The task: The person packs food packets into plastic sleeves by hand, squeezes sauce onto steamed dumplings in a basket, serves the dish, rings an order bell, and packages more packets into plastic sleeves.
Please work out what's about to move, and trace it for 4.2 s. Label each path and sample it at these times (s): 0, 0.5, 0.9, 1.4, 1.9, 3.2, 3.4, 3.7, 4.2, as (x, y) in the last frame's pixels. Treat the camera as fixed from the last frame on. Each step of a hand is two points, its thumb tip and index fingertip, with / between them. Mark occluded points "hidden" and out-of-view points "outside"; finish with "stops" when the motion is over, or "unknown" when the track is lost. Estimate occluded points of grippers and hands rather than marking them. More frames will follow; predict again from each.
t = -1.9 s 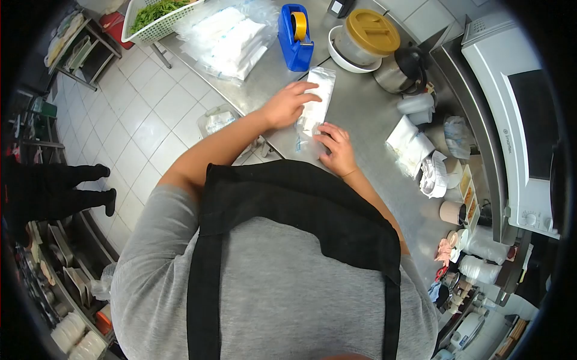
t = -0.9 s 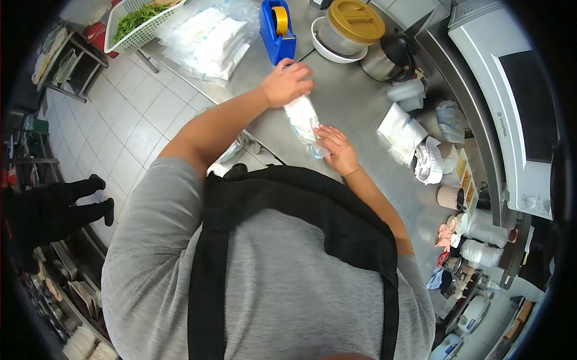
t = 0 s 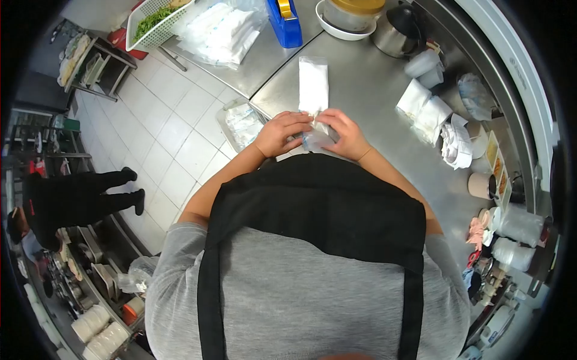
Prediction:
white packet in clear plastic sleeve: (314, 97) (316, 92) (316, 90) (317, 89) (318, 91) (317, 91) (315, 89) (316, 88) (318, 85)
left hand: (303, 140)/(309, 129) (304, 129)/(304, 126) (305, 122)/(300, 112) (303, 115)/(298, 114) (304, 109)/(303, 106) (309, 117)/(298, 88) (310, 109)/(299, 97) (304, 94)/(296, 95) (307, 92)/(296, 96)
right hand: (323, 138)/(321, 125) (329, 135)/(328, 121) (326, 112)/(329, 112) (324, 107)/(329, 110) (325, 108)/(329, 111) (325, 108)/(330, 112) (324, 104)/(329, 109) (323, 95)/(327, 101) (321, 93)/(335, 95)

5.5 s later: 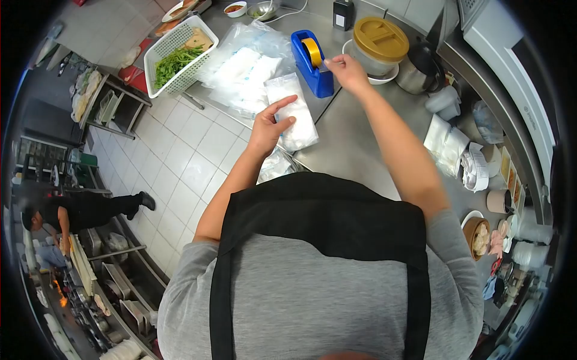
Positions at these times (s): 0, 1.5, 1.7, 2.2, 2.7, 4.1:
white packet in clear plastic sleeve: (293, 112) (335, 108) (366, 123) (401, 151) (397, 144) (435, 131)
left hand: (295, 120)/(295, 98) (337, 112)/(342, 99) (369, 129)/(379, 117) (404, 162)/(412, 145) (396, 157)/(405, 140) (431, 139)/(425, 119)
right hand: (323, 62)/(331, 65) (356, 130)/(367, 128) (374, 138)/(388, 135) (404, 166)/(419, 166) (433, 149)/(439, 161) (426, 234)/(431, 229)

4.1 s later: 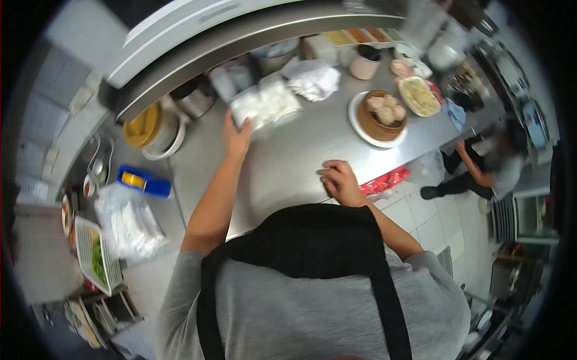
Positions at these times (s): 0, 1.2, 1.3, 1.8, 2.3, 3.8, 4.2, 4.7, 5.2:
bamboo dumpling basket on white plate: (381, 116) (381, 116) (381, 116) (381, 116) (381, 116) (381, 116) (375, 115) (389, 132) (418, 139)
squeeze bottle of reddish sauce: hidden (487, 93) (487, 93) (487, 93) (497, 93) (423, 90) (471, 107) (492, 94) (482, 94)
left hand: (246, 120)/(230, 114) (354, 145)/(347, 134) (366, 135)/(356, 126) (362, 134)/(349, 123) (363, 133)/(352, 122) (358, 133)/(350, 128) (356, 123)/(349, 123) (376, 146)/(369, 141) (414, 153)/(405, 148)
right hand: (325, 179)/(322, 174) (471, 87)/(472, 83) (469, 76)/(472, 73) (490, 82)/(489, 80) (495, 90)/(498, 90) (426, 100)/(420, 84) (475, 94)/(466, 84) (490, 93)/(495, 89) (476, 118)/(473, 116)

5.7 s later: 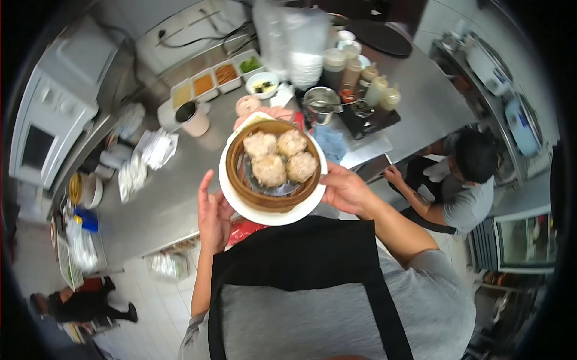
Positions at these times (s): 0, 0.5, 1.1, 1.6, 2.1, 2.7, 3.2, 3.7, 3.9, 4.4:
bamboo dumpling basket on white plate: (273, 166) (421, 30) (402, 32) (384, 38) (389, 31) hidden hidden hidden hidden hidden
left hand: (213, 192)/(211, 173) (212, 170)/(203, 163) (228, 222)/(234, 219) (233, 220)/(237, 222) (235, 219)/(236, 221) (245, 219)/(244, 218) (227, 237)/(227, 235) (234, 250)/(233, 248) (238, 258)/(236, 256) (241, 281)/(239, 280)
right hand: (317, 174)/(304, 162) (439, 53)/(434, 51) (403, 42)/(403, 42) (383, 45)/(385, 45) (413, 1)/(415, 3) outside outside outside outside outside

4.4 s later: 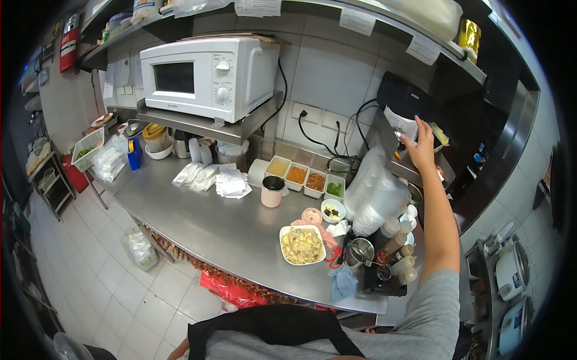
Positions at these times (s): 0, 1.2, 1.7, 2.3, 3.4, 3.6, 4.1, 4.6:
white paper order ticket: (423, 49) (424, 51) (383, 82) (177, 213) (231, 179) (233, 184) stops
left hand: (196, 316)/(194, 314) (158, 285)/(158, 283) (160, 289)/(159, 284) (171, 219)/(174, 212) (234, 186)/(236, 178) (205, 186)/(207, 168) (151, 204)/(150, 191) (157, 207)/(155, 195)
right hand: (405, 137)/(417, 117) (436, 49)/(436, 52) (387, 94)/(393, 83) (183, 222)/(182, 213) (196, 213)/(199, 203) (196, 215)/(199, 204) (197, 218)/(199, 209) (200, 231)/(199, 226)

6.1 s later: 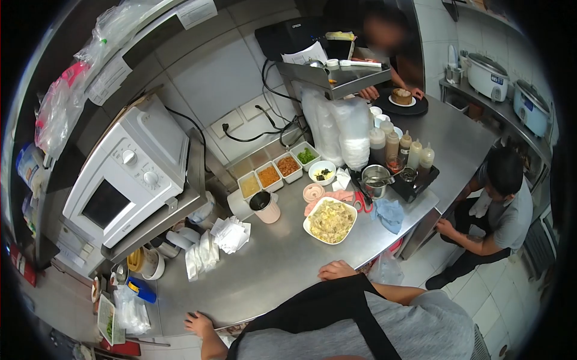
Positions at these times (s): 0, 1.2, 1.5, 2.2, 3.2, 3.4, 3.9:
left hand: (196, 313)/(186, 314) (197, 313)/(187, 314) (197, 313)/(187, 315) (197, 313)/(187, 315) (223, 324)/(209, 321) (253, 335)/(234, 325) (148, 321)/(136, 319)
right hand: (324, 282)/(322, 278) (325, 281)/(322, 277) (325, 281)/(322, 277) (326, 281)/(322, 277) (317, 281)/(313, 280) (290, 305)/(286, 305) (226, 302)/(224, 300)

